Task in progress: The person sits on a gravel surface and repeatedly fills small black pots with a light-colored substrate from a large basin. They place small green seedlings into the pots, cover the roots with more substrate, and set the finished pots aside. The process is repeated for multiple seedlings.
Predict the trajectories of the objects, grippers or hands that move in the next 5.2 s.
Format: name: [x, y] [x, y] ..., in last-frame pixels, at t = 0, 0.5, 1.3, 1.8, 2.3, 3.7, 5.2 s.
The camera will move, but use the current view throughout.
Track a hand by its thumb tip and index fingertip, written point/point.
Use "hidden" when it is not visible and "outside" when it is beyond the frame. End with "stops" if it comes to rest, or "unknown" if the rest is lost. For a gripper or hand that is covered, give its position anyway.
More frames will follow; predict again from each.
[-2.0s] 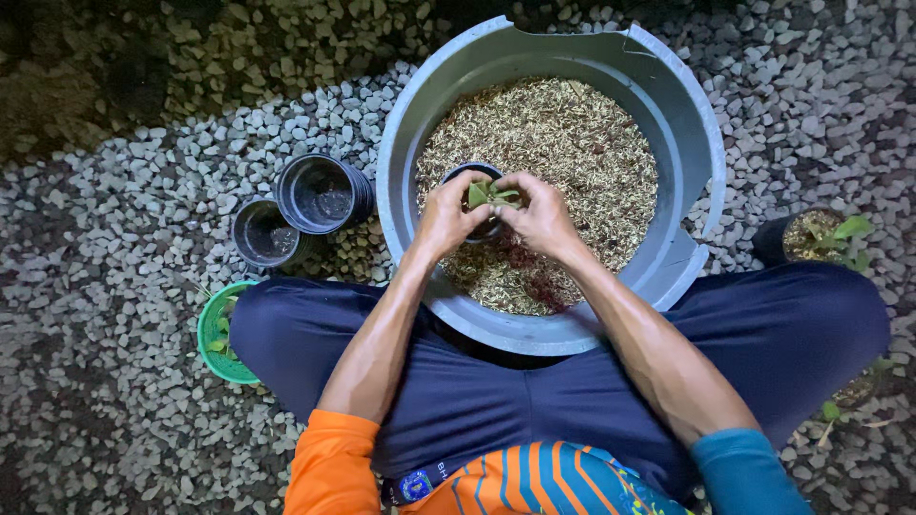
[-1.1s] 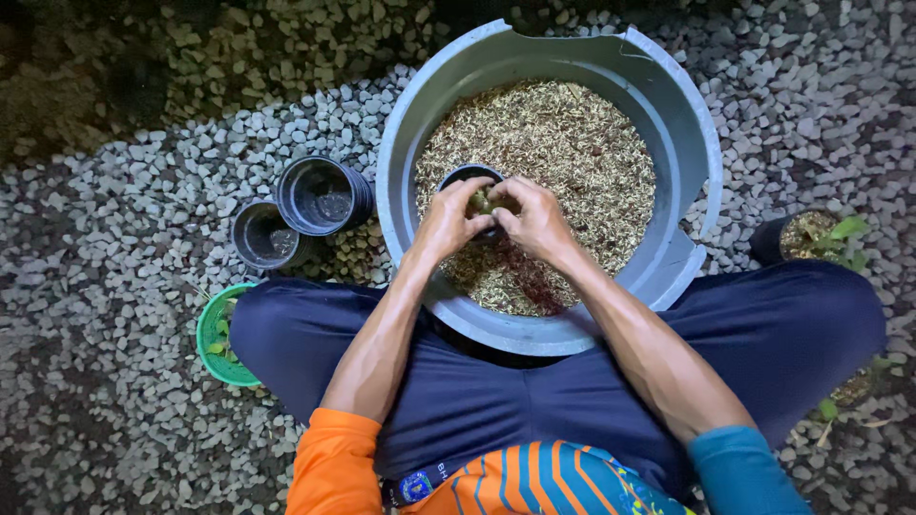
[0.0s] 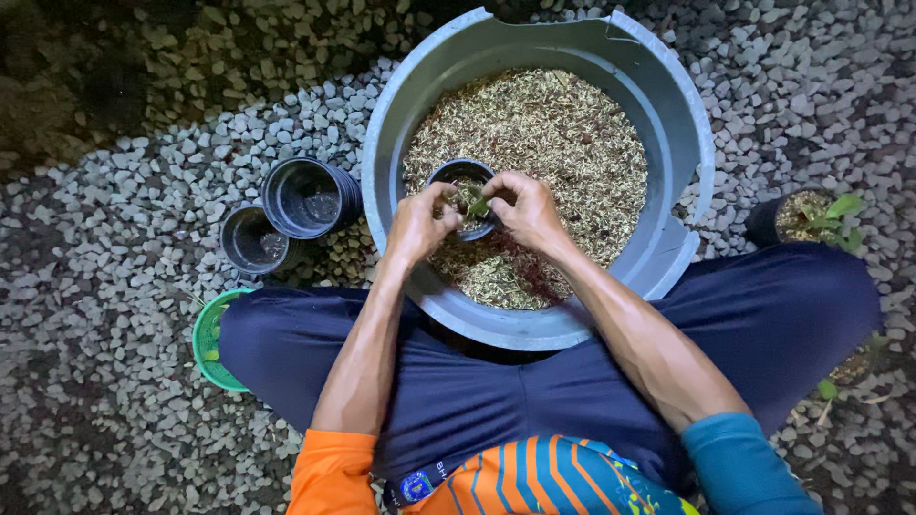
left hand: [457, 217]/[453, 190] [471, 206]/[469, 188] [454, 210]/[456, 198] [454, 211]/[456, 199] [472, 212]/[483, 202] [491, 213]/[492, 212] [467, 191]/[470, 187]
right hand: [490, 203]/[486, 195] [477, 207]/[474, 190] [511, 232]/[514, 202] [495, 204]/[491, 172] [498, 268]/[495, 248] [471, 156]/[455, 158] [488, 205]/[489, 181]

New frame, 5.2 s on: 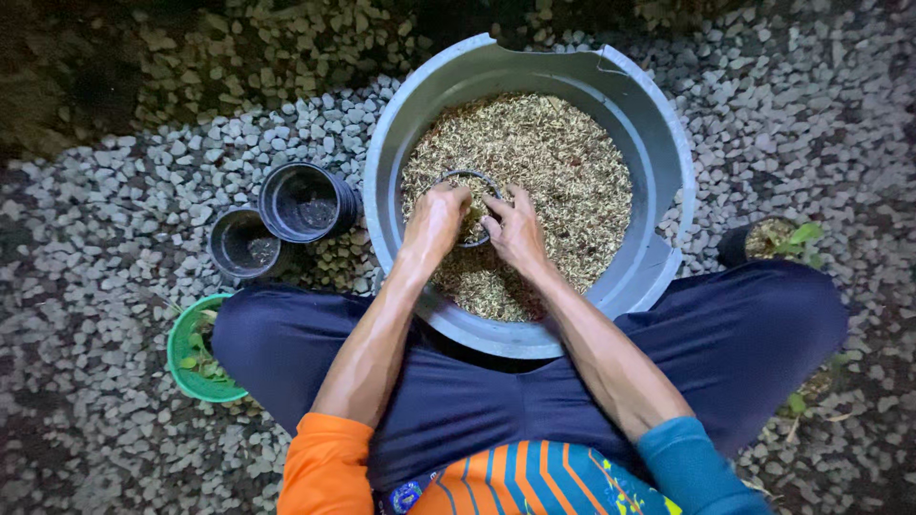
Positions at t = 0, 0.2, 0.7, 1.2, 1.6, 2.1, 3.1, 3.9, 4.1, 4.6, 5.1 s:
small black plastic pot: [465, 209] [465, 209] [465, 209] [465, 209] [465, 209] [465, 209] [465, 209] [463, 211] [461, 208] [482, 225] [472, 226]
left hand: [464, 206]/[467, 201] [468, 204]/[469, 198] [461, 205]/[465, 200] [463, 207]/[464, 204] [466, 202]/[468, 198] [466, 193]/[463, 189] [448, 186]/[437, 180] [436, 213]/[423, 198] [433, 203]/[425, 193] [476, 222]/[467, 180] [457, 228]/[458, 189]
right hand: [483, 221]/[484, 197] [492, 211]/[486, 199] [495, 276]/[498, 282] [489, 219]/[490, 186] [497, 205]/[492, 175] [492, 306]/[485, 278] [484, 254]/[480, 243] [509, 258]/[499, 250] [510, 219]/[515, 216] [510, 177]/[496, 166] [489, 202]/[472, 172]

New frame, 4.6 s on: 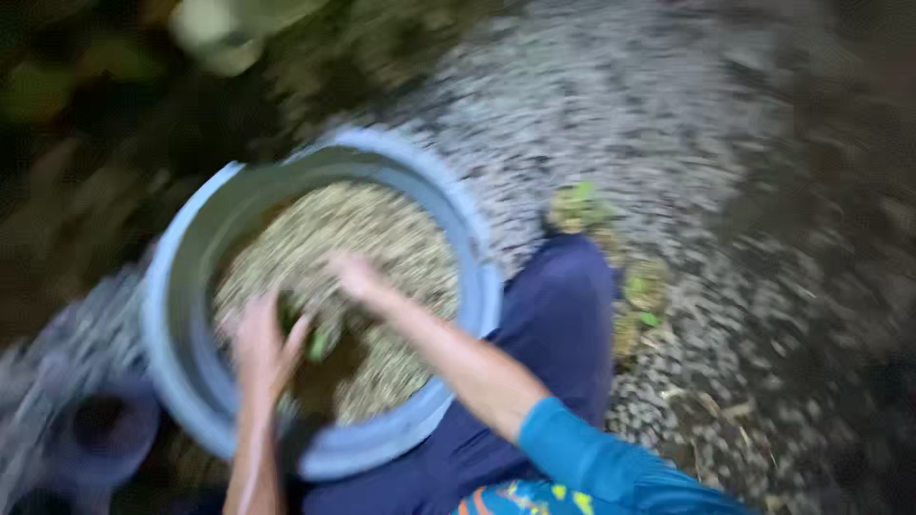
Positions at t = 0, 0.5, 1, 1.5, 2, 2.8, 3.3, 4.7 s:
small black plastic pot: [312, 318] [304, 324] [300, 313] [284, 318] [284, 322] stops
green leafy seedling: [308, 328] [297, 324] [299, 315] [281, 317] [274, 327] [259, 327] stops
left hand: [307, 317]/[276, 286] [296, 332]/[276, 297] [282, 324]/[261, 295] [264, 308]/[265, 285] [259, 313]/[247, 298] [317, 321]/[277, 284] [312, 331]/[264, 296] [272, 315]/[244, 305]
right hand: [313, 263]/[297, 259] [305, 296]/[271, 279] [294, 293]/[265, 288] [294, 291]/[276, 294] [312, 266]/[294, 251] [346, 304]/[346, 300] [342, 347]/[321, 319] [377, 390]/[361, 363]

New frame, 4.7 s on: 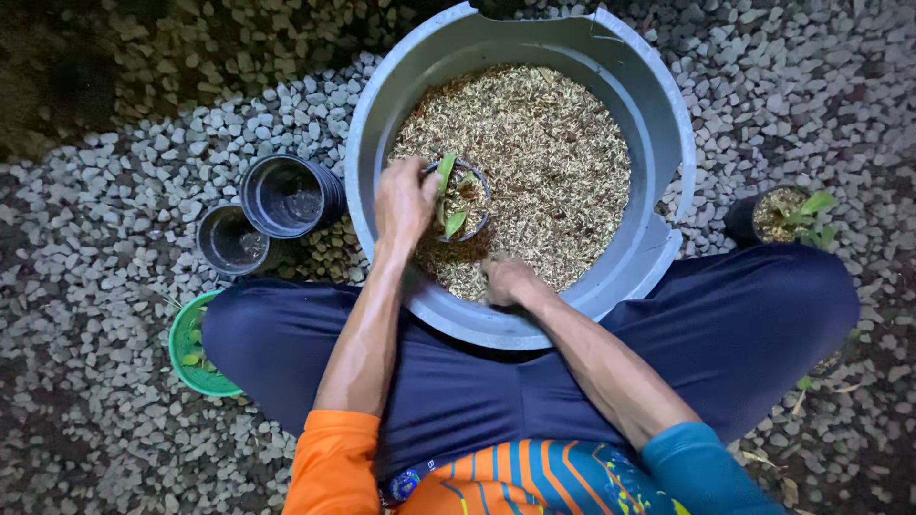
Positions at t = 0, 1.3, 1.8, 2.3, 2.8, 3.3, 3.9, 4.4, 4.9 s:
left hand: [443, 183]/[425, 162] [443, 175]/[441, 151] [405, 198]/[415, 171] [411, 194]/[422, 157] [411, 194]/[413, 158] [418, 199]/[415, 164] [452, 217]/[424, 161] [439, 187]/[419, 153] [430, 199]/[406, 178]
right hand: [487, 298]/[484, 265] [484, 196]/[460, 181] [485, 186]/[475, 154] [480, 210]/[466, 177] [480, 210]/[477, 172] [497, 167]/[501, 144] [487, 277]/[479, 268] [471, 220]/[465, 209] [465, 245]/[457, 223]

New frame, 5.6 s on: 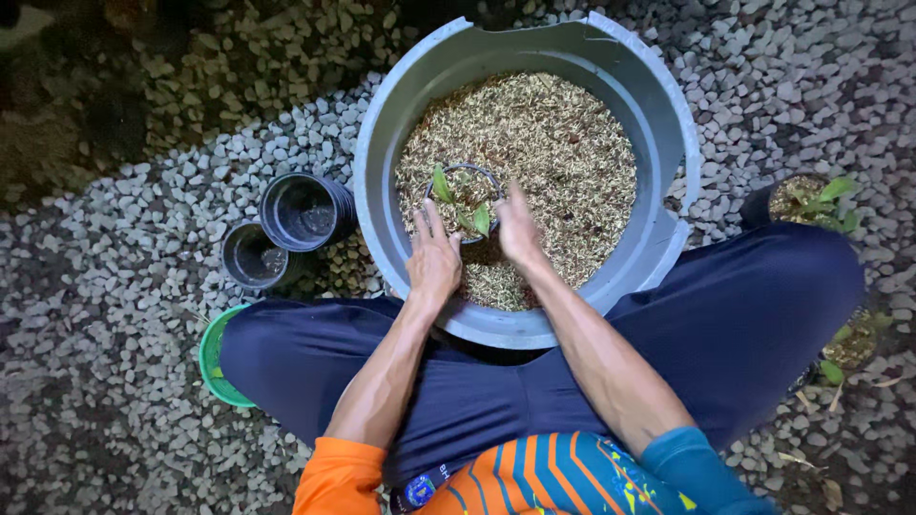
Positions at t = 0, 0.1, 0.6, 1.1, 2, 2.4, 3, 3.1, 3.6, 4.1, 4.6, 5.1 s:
small black plastic pot: [464, 203] [459, 204] [459, 203] [459, 197] [460, 205] [463, 207] [462, 201] [462, 198] [499, 187] [473, 166] [526, 251] [500, 190]
green leafy seedling: [461, 202] [456, 202] [457, 201] [456, 195] [462, 204] [460, 207] [458, 202] [459, 196] [497, 180] [462, 166] [511, 249] [493, 192]
left hand: [457, 235]/[424, 199] [456, 232]/[426, 197] [448, 222]/[425, 188] [438, 207]/[432, 175] [433, 214]/[438, 172] [444, 225]/[410, 179] [465, 223]/[421, 191] [463, 221]/[428, 193] [435, 162]/[465, 181] [424, 167]/[444, 168] [493, 211]/[508, 199] [459, 172]/[471, 167]
right hand: [499, 202]/[512, 181] [493, 208]/[510, 179] [492, 219]/[478, 197] [485, 189]/[466, 163] [493, 185]/[482, 161] [505, 193]/[500, 168] [474, 220]/[492, 197] [472, 212]/[478, 193] [531, 178]/[516, 175] [567, 157]/[547, 145] [557, 179]/[511, 212] [551, 184]/[539, 186]

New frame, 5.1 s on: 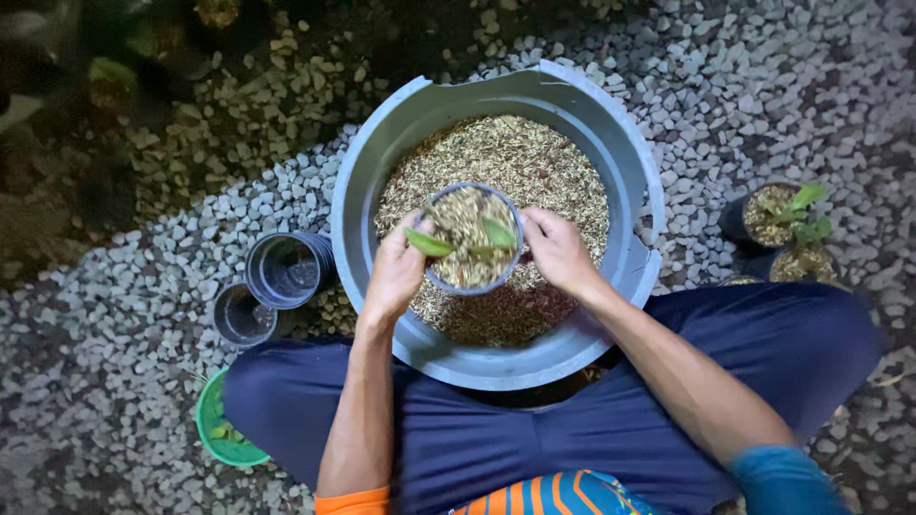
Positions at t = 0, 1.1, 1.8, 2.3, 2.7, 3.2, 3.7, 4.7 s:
small black plastic pot: [471, 237] [476, 232] [848, 142] [849, 426] [658, 273] [679, 282] [689, 276] [747, 278]
green leafy seedling: [464, 240] [475, 230] [853, 139] [852, 422] [657, 270] [679, 280] [686, 276] [748, 275]
left hand: [429, 224]/[442, 216] [439, 219]/[443, 221] [377, 267]/[380, 246] [384, 284]/[384, 273] [378, 292]/[382, 281] [384, 296]/[384, 287] [387, 299]/[388, 288] [300, 281]/[296, 278]
right hand: [523, 222]/[513, 224] [522, 243]/[515, 216] [877, 246]/[895, 206] [841, 464]/[848, 454] [660, 292]/[669, 292] [678, 293]/[682, 295] [690, 289]/[692, 283] [807, 306]/[785, 311]

